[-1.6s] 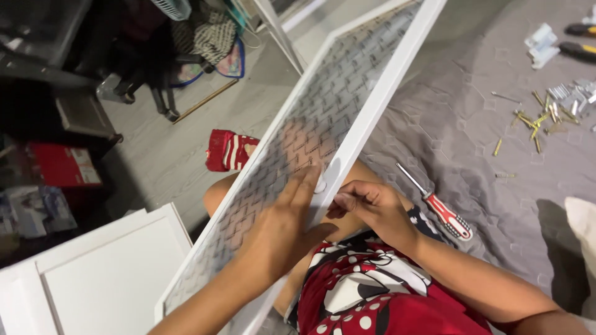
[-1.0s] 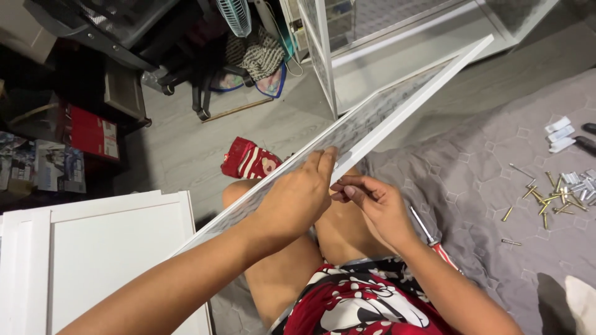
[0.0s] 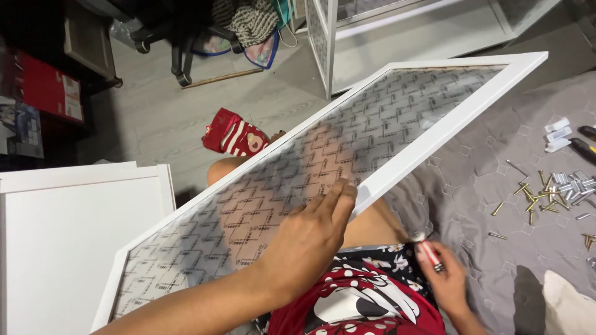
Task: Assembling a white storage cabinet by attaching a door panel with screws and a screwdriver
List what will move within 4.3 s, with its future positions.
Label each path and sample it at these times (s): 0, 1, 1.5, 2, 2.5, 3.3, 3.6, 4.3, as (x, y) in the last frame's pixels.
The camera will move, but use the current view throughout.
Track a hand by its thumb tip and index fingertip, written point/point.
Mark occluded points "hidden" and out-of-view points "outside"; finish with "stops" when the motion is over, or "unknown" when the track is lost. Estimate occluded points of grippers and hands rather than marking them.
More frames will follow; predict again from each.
white framed translucent door panel: (303, 186) (329, 115) (350, 113) (315, 166) (316, 171) (299, 119) (292, 112) (296, 102)
screwdriver with red and white handle: (426, 248) (351, 194) (368, 204) (400, 239) (414, 256) (384, 207) (378, 195) (362, 192)
small white door knob: hidden (293, 111) (299, 126) hidden hidden (296, 154) (287, 151) (278, 148)
small metal screw: hidden (307, 135) hidden hidden hidden (316, 169) (307, 166) (300, 163)
left hand: (335, 216)/(349, 194) (278, 155)/(293, 110) (298, 167)/(304, 119) (353, 215)/(357, 181) (351, 226)/(367, 198) (290, 206)/(289, 146) (287, 204)/(280, 140) (281, 200)/(271, 139)
right hand: (420, 258)/(426, 242) (357, 219)/(360, 205) (376, 237)/(392, 214) (413, 249)/(410, 243) (439, 244)/(433, 249) (448, 225)/(428, 219) (417, 229)/(414, 204) (412, 207)/(369, 217)

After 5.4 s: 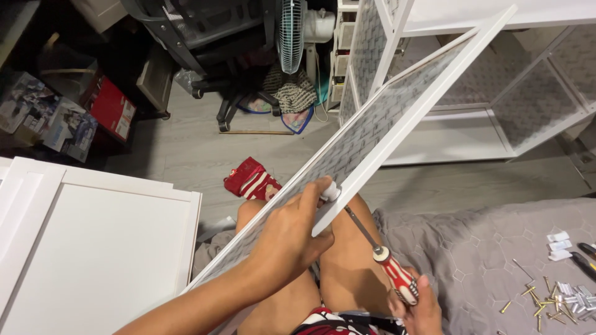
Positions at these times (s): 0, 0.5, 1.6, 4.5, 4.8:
white framed translucent door panel: (349, 158) (342, 171) (346, 153) hidden hidden
screwdriver with red and white handle: (383, 255) (395, 252) (375, 243) (493, 291) (493, 291)
small white door knob: (331, 192) (339, 199) (319, 175) hidden hidden
small metal screw: (346, 207) (353, 215) (335, 193) hidden hidden
left hand: (321, 236)/(327, 184) (327, 244)/(335, 193) (312, 221)/(315, 170) unknown
right hand: (423, 277)/(387, 275) (421, 285)/(422, 259) (410, 284)/(403, 259) outside outside/(507, 328)

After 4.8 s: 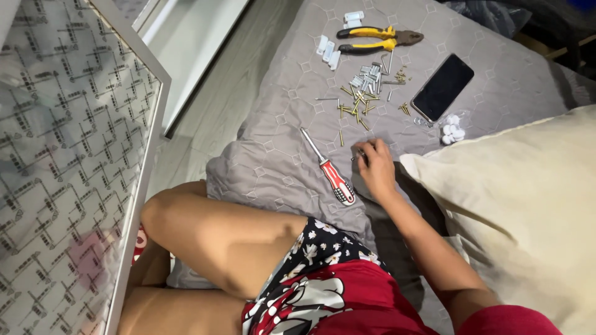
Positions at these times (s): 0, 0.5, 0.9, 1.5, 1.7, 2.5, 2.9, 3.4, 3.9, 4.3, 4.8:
silver hex key: (327, 99) (321, 87) (301, 139) (76, 272) outside outside outside outside outside outside outside
right hand: (359, 157)/(356, 148) (325, 89)/(329, 91) (305, 145)/(306, 139) (107, 254)/(91, 262) (34, 275)/(25, 273) outside outside outside (6, 289)/outside (2, 281)/outside outside

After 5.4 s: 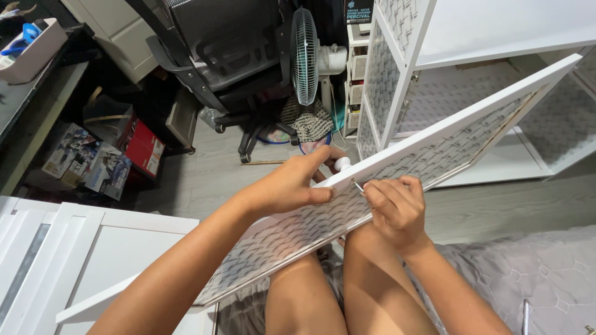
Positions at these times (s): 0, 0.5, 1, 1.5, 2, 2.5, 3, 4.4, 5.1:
white framed translucent door panel: (340, 195) (341, 194) (341, 194) (348, 194) (352, 196) (353, 199) (359, 201) (379, 214) (391, 217)
small white door knob: (342, 164) (344, 167) (347, 169) (353, 171) (357, 175) (356, 177) hidden hidden hidden
silver hex key: (359, 187) (360, 192) (365, 193) (375, 195) (374, 214) (369, 224) (369, 233) (398, 248) (424, 248)
small metal screw: (353, 181) hidden hidden hidden (367, 195) (367, 197) (372, 204) (411, 217) hidden
left hand: (333, 192)/(345, 159) (336, 197)/(346, 162) (348, 202)/(347, 175) (344, 206)/(354, 170) (347, 208)/(357, 173) (351, 211)/(356, 176) (376, 176)/(365, 185) (401, 194)/(399, 191) (411, 196)/(410, 195)
right hand: (362, 191)/(361, 189) (363, 199)/(366, 198) (366, 200)/(377, 202) (373, 196)/(378, 192) (377, 202)/(392, 195) (374, 203)/(393, 202) (378, 207)/(385, 178) (418, 219)/(439, 215) (425, 222)/(434, 226)

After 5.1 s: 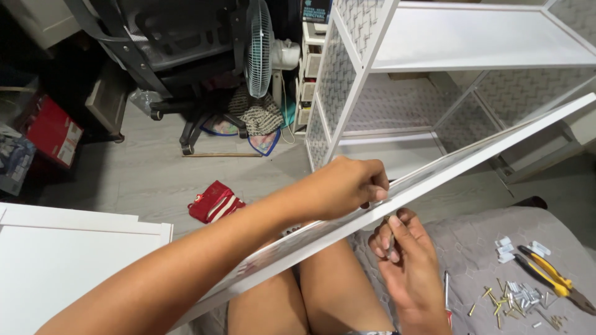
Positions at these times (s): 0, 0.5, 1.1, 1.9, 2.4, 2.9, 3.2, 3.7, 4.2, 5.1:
white framed translucent door panel: (363, 216) (396, 208) (400, 214) (409, 219) (429, 207) (429, 196) (427, 188) (422, 185) (436, 189) (411, 189)
small white door knob: hidden hidden hidden hidden hidden (386, 201) (374, 189) (368, 182) (397, 192) (396, 186)
silver hex key: (391, 244) (417, 244) (418, 255) (429, 262) (374, 301) (374, 291) (428, 313) outside (480, 253) (417, 216)
small metal screw: hidden hidden hidden hidden hidden hidden hidden (371, 202) (381, 203) (402, 203)
left hand: (382, 195)/(381, 194) (390, 216)/(395, 201) (419, 268)/(406, 216) (408, 264)/(417, 209) (388, 229)/(414, 197) (385, 230)/(397, 183) (372, 216)/(390, 171) (368, 211)/(381, 165) (379, 223)/(409, 174) (380, 213)/(405, 173)
right hand: (392, 220)/(399, 223) (407, 224)/(414, 233) (411, 232)/(417, 245) (413, 250)/(422, 229) (377, 295)/(378, 305) (377, 301)/(376, 297) (476, 315)/(477, 310) outside (492, 249)/(488, 250) (439, 208)/(437, 206)

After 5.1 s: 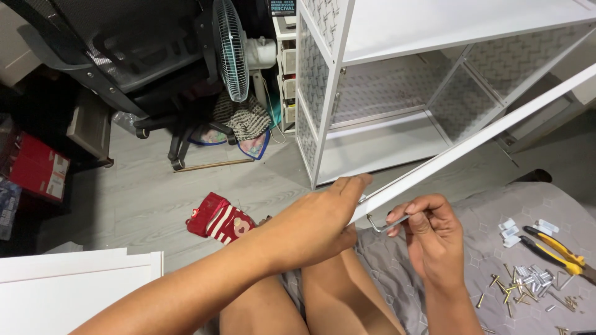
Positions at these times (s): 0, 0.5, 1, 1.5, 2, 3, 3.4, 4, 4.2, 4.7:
white framed translucent door panel: (377, 200) (378, 202) (382, 204) (381, 205) (385, 207) (385, 199) (378, 225) (369, 241) (366, 243) (360, 246)
small white door knob: (361, 198) hidden hidden hidden hidden (370, 199) hidden hidden hidden (391, 267)
silver hex key: (391, 224) (393, 224) (391, 230) (397, 224) (398, 235) (390, 221) (406, 255) (440, 323) outside (460, 327)
left hand: (346, 230)/(370, 182) (346, 231)/(371, 183) (347, 234)/(372, 183) (350, 237)/(370, 191) (355, 242)/(377, 202) (356, 234)/(371, 191) (374, 260)/(387, 220) (384, 290)/(386, 262) (385, 306)/(388, 273) (386, 310)/(398, 282)
right hand: (413, 214)/(411, 212) (414, 211)/(414, 211) (419, 216)/(410, 219) (416, 212)/(413, 209) (409, 234)/(408, 229) (405, 237)/(421, 237) (390, 281)/(383, 274) (420, 314)/(436, 299) (435, 322)/(435, 295) (449, 318)/(437, 317)

